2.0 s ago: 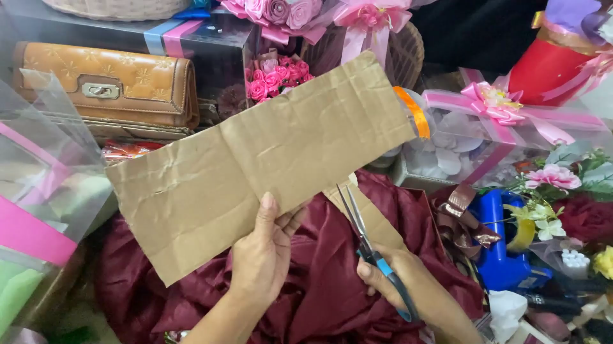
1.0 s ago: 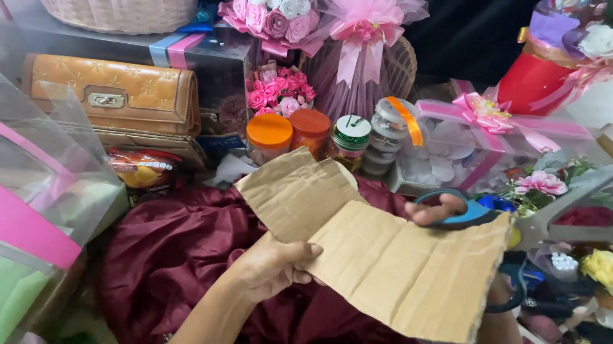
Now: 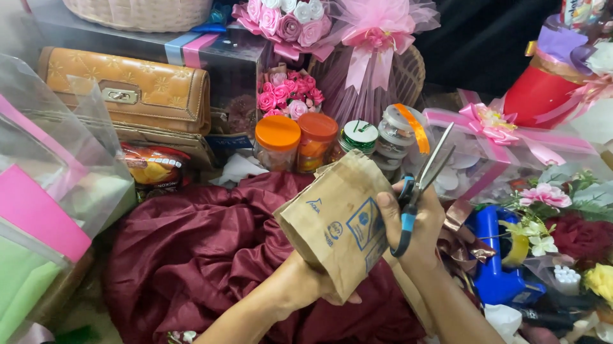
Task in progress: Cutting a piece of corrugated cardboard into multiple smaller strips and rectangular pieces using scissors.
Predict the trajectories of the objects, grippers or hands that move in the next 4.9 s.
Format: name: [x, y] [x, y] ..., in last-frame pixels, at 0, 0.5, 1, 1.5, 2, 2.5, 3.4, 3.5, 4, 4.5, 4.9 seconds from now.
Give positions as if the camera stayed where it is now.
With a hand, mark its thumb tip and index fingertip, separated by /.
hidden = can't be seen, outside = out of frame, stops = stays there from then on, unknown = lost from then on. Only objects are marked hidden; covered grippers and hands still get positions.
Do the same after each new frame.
blue and black scissors: [412, 196] [401, 195] [468, 188] [410, 281] [360, 268] [356, 262] [363, 258] [366, 258] [371, 254] [397, 255] [401, 293]
brown corrugated cardboard sheet: [337, 222] [336, 218] [349, 217] [274, 165] [320, 181] [320, 190] [340, 193] [344, 199] [351, 210] [354, 215] [362, 253]
left hand: [345, 281]/[354, 259] [340, 277]/[345, 251] [323, 232]/[314, 214] [276, 189]/[281, 185] [312, 210]/[326, 229] [319, 215]/[318, 248] [333, 234]/[322, 221] [330, 248]/[334, 232] [337, 261]/[342, 245] [357, 271]/[364, 261] [322, 244]/[294, 252]
right hand: [383, 193]/[398, 188] [379, 191]/[392, 190] [446, 214]/[433, 198] [401, 300]/[393, 306] [345, 279]/[343, 293] [344, 273]/[338, 286] [346, 268]/[361, 287] [352, 265]/[360, 288] [357, 259]/[355, 288] [383, 260]/[391, 290] [390, 305]/[402, 325]

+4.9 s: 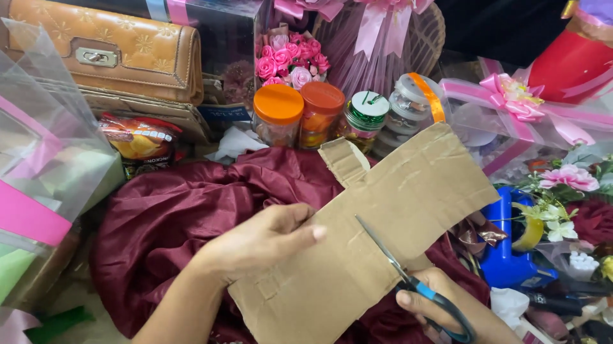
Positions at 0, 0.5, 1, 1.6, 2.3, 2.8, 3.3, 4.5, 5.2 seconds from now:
blue and black scissors: [408, 280] [407, 284] [403, 280] [450, 307] [404, 279] [410, 285] [398, 283] [385, 282] [385, 279]
brown corrugated cardboard sheet: [369, 239] [372, 238] [365, 241] [359, 234] [361, 242] [367, 254] [351, 249] [351, 257] [348, 258]
left hand: [326, 230]/[295, 238] [328, 242]/[332, 254] [333, 237]/[329, 248] [321, 234]/[330, 239] [331, 241]/[332, 252] [336, 249]/[342, 258] [330, 249]/[335, 260] [334, 256]/[330, 269] [336, 259]/[340, 271]
right hand: [396, 292]/[408, 311] [390, 297]/[378, 295] [385, 292]/[403, 302] [427, 321]/outside [405, 309]/[420, 300] [408, 318]/[433, 335] [387, 308]/[404, 307] [374, 290]/[386, 296] [375, 294]/[398, 297]

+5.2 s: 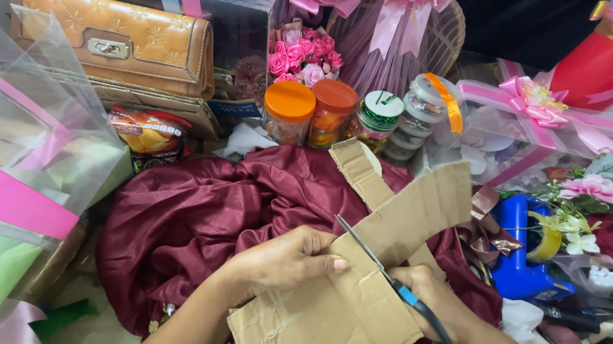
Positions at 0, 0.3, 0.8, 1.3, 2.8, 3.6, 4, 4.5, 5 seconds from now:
blue and black scissors: [395, 285] [389, 277] [424, 220] [480, 213] [376, 236] [377, 238] [372, 238] [374, 238] [378, 240]
brown corrugated cardboard sheet: [359, 263] [331, 301] [331, 222] [371, 199] [328, 151] [334, 155] [337, 164] [336, 168] [350, 180]
larger cardboard offcut: hidden [422, 210] [396, 214] stops
left hand: [347, 264]/[350, 276] [353, 271]/[347, 282] [292, 176]/[296, 170] [325, 213]/[334, 190] [313, 187]/[321, 174] [318, 191]/[325, 180] [320, 200]/[323, 189] [317, 195]/[319, 181] [326, 206]/[331, 195]
right hand: [384, 299]/[408, 304] [371, 291]/[364, 279] [407, 223]/[398, 245] [435, 256]/[432, 237] [357, 248]/[367, 254] [355, 250]/[394, 263] [353, 245]/[363, 256] [352, 249]/[376, 266] [361, 244]/[369, 271]

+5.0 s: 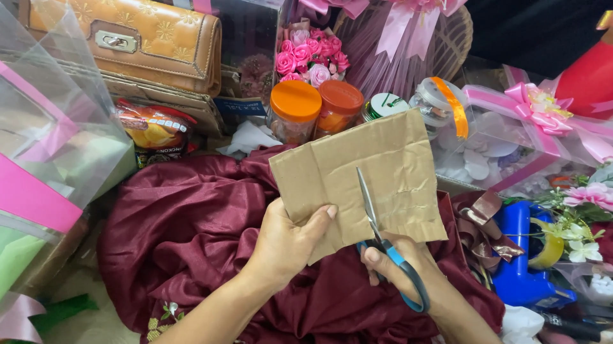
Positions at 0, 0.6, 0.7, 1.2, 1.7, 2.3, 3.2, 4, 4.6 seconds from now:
blue and black scissors: [382, 245] [381, 242] [383, 244] [388, 243] [386, 247] [395, 270] [407, 271] [405, 251] [404, 252]
brown corrugated cardboard sheet: [356, 183] [358, 191] [359, 194] [365, 194] [363, 194] [377, 208] [367, 206] [369, 210] [368, 217]
left hand: [332, 208]/[336, 198] [335, 213]/[343, 204] [337, 215]/[344, 205] [342, 217]/[350, 207] [333, 206]/[338, 206] [345, 215]/[352, 209] [338, 214]/[347, 206] [341, 203]/[357, 195] [341, 213]/[353, 206]
right hand: [365, 248]/[372, 275] [362, 247]/[371, 275] [369, 249]/[368, 279] [370, 241]/[386, 287] [375, 254]/[356, 267] [382, 284]/[362, 277] [393, 291]/[388, 294] [395, 282]/[388, 286] [393, 278]/[405, 307]

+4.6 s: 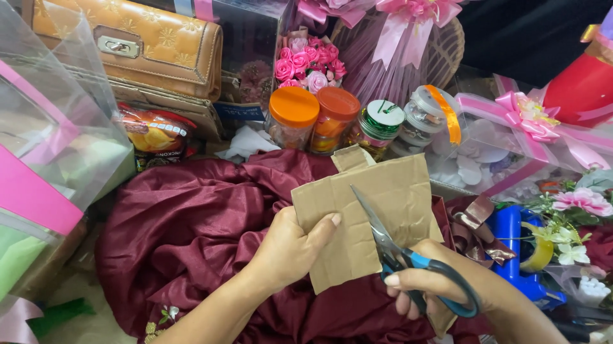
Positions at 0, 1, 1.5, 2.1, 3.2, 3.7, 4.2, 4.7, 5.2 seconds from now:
blue and black scissors: [397, 254] [394, 251] [394, 257] [392, 263] [392, 264] [389, 260] [423, 221] [425, 207] [410, 211]
brown corrugated cardboard sheet: [362, 220] [362, 222] [364, 224] [369, 236] [360, 276] [356, 282] [334, 229] [339, 245] [354, 249]
smaller cardboard offcut: hidden hidden hidden hidden [410, 222] [406, 226] [410, 203] stops
left hand: [336, 215]/[347, 208] [340, 218]/[352, 214] [343, 222]/[353, 225] [347, 234]/[362, 227] [353, 243]/[366, 241] [356, 248]/[368, 244] [313, 195]/[330, 184] [340, 213]/[346, 208] [335, 239]/[342, 232]
right hand: [386, 280]/[398, 308] [371, 272]/[381, 283] [372, 270]/[396, 283] [380, 275]/[390, 286] [377, 271]/[379, 282] [372, 268]/[379, 278] [407, 231]/[395, 248] [398, 243]/[392, 235] [387, 247]/[376, 227]

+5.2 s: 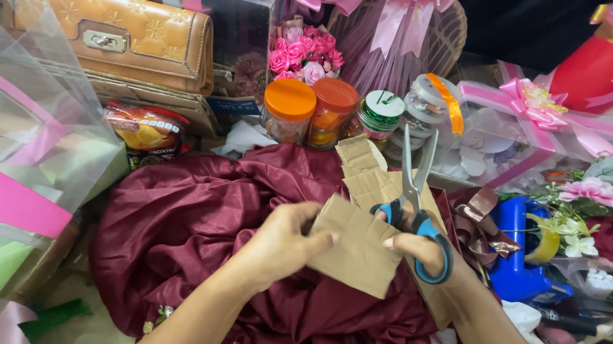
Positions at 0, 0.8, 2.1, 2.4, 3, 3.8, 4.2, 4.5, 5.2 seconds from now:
blue and black scissors: [413, 205] [369, 230] [368, 235] [368, 238] [368, 237] [374, 238] [370, 237] [370, 239] [374, 241]
brown corrugated cardboard sheet: [356, 246] [300, 148] [328, 173] [332, 174] [333, 173] [335, 176] [338, 185] [339, 186] [350, 201]
left hand: [336, 236]/[343, 228] [278, 169]/[273, 148] [309, 188]/[310, 170] [310, 188]/[310, 169] [312, 190]/[311, 170] [310, 186]/[316, 171] [314, 189]/[321, 186] [315, 189]/[323, 190] [328, 200]/[337, 203]
right hand: [390, 242]/[379, 222] [353, 240]/[351, 240] [351, 247]/[368, 256] [351, 249]/[364, 251] [351, 248]/[366, 253] [354, 249]/[384, 261] [348, 248]/[363, 252] [350, 249]/[382, 258] [348, 248]/[355, 256]

